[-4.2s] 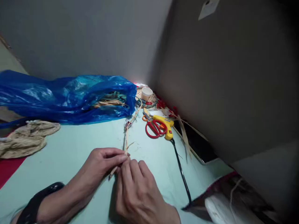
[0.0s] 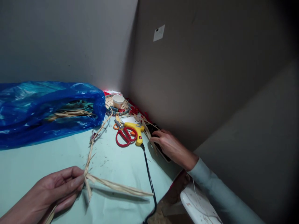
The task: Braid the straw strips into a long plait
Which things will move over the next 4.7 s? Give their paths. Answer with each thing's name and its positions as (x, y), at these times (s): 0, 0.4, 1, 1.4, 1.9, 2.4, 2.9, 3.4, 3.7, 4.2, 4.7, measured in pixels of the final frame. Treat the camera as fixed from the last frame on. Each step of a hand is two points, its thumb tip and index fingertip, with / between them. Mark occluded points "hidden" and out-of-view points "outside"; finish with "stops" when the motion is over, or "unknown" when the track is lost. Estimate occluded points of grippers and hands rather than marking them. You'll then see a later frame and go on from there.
flat straw strip: (149, 134) (145, 131) (98, 189) (96, 189) (94, 221) outside outside outside outside hidden hidden
right hand: (155, 140)/(150, 144) (146, 139)/(148, 146) (100, 185)/(104, 198) (99, 191)/(98, 199) (96, 190)/(99, 197) (97, 179)/(97, 191) (89, 188)/(84, 202) (77, 196)/(76, 198) (84, 185)/(87, 187) (79, 172)/(87, 184) (74, 183)/(79, 187)

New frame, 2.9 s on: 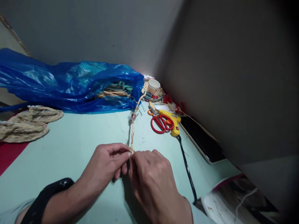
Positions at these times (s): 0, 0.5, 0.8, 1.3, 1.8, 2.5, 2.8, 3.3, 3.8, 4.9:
flat straw strip: (128, 192) (106, 185) (109, 190) hidden hidden hidden hidden hidden hidden hidden
left hand: (135, 153)/(134, 157) (136, 152)/(135, 157) (137, 149)/(134, 155) (134, 153)/(132, 156) (132, 152)/(126, 145) (127, 153)/(128, 157) (124, 172)/(134, 166) (132, 168)/(134, 167) (137, 152)/(131, 160) (138, 153)/(132, 163)
right hand: (136, 161)/(131, 171) (129, 164)/(126, 165) (139, 158)/(137, 160) (127, 145)/(134, 157) (127, 154)/(128, 157) (129, 151)/(133, 156) (130, 153)/(132, 157) (129, 151)/(133, 153) (132, 156)/(132, 156) (137, 154)/(136, 164)

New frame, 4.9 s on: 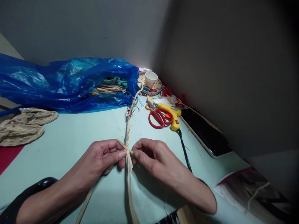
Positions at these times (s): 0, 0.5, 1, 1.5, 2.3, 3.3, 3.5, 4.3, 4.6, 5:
left hand: (132, 151)/(128, 161) (133, 152)/(127, 161) (131, 152)/(128, 158) (131, 153)/(125, 163) (130, 153)/(126, 158) (125, 156)/(120, 153) (121, 160)/(118, 170) (125, 166)/(124, 172) (131, 152)/(129, 155) (128, 156)/(121, 153)
right hand: (132, 152)/(132, 162) (133, 154)/(133, 167) (134, 151)/(135, 164) (136, 157)/(139, 168) (113, 184)/(113, 177) (122, 150)/(129, 170) (124, 152)/(126, 175) (125, 154)/(120, 172) (129, 155)/(123, 182) (127, 159)/(122, 171)

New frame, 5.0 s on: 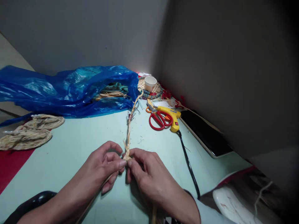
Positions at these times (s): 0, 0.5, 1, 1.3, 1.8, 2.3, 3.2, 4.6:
left hand: (130, 157)/(123, 155) (132, 157)/(125, 167) (134, 162)/(127, 168) (131, 160)/(128, 165) (131, 161)/(129, 162) (127, 161)/(123, 168) (120, 188)/(132, 175) (133, 164)/(127, 163)
right hand: (128, 160)/(124, 172) (130, 163)/(130, 169) (134, 179)/(127, 179) (119, 191)/(114, 174) (128, 158)/(126, 164) (127, 160)/(129, 168) (128, 162)/(127, 171) (130, 163)/(130, 171)

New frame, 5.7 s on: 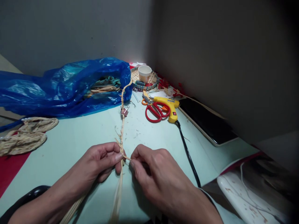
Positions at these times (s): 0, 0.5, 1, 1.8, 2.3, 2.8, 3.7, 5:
braided straw plait: (122, 135) (123, 136) (120, 135) (122, 136) (122, 137) (123, 135) (123, 131) (128, 131)
left hand: (129, 153)/(123, 160) (129, 153)/(125, 160) (129, 158)/(126, 157) (122, 159)/(115, 160) (116, 176)/(118, 190) unknown
right hand: (133, 160)/(132, 171) (128, 171)/(127, 181) (119, 171)/(124, 175) (122, 157)/(124, 169) (125, 160)/(123, 169) (124, 160)/(124, 168) (128, 164)/(128, 167) (129, 158)/(133, 160)

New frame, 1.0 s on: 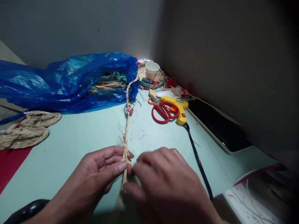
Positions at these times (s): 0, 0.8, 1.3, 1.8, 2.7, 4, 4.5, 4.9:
braided straw plait: (126, 136) (128, 137) (128, 138) (129, 136) (129, 132) (135, 132) stops
left hand: (136, 162)/(131, 159) (128, 162)/(120, 162) (121, 180)/(122, 195) unknown
right hand: (125, 176)/(129, 180) (128, 160)/(129, 173) (130, 163)/(128, 173) (130, 164)/(129, 173) (133, 167)/(133, 170) (136, 162)/(140, 165) (135, 165)/(139, 168) (135, 165)/(138, 168)

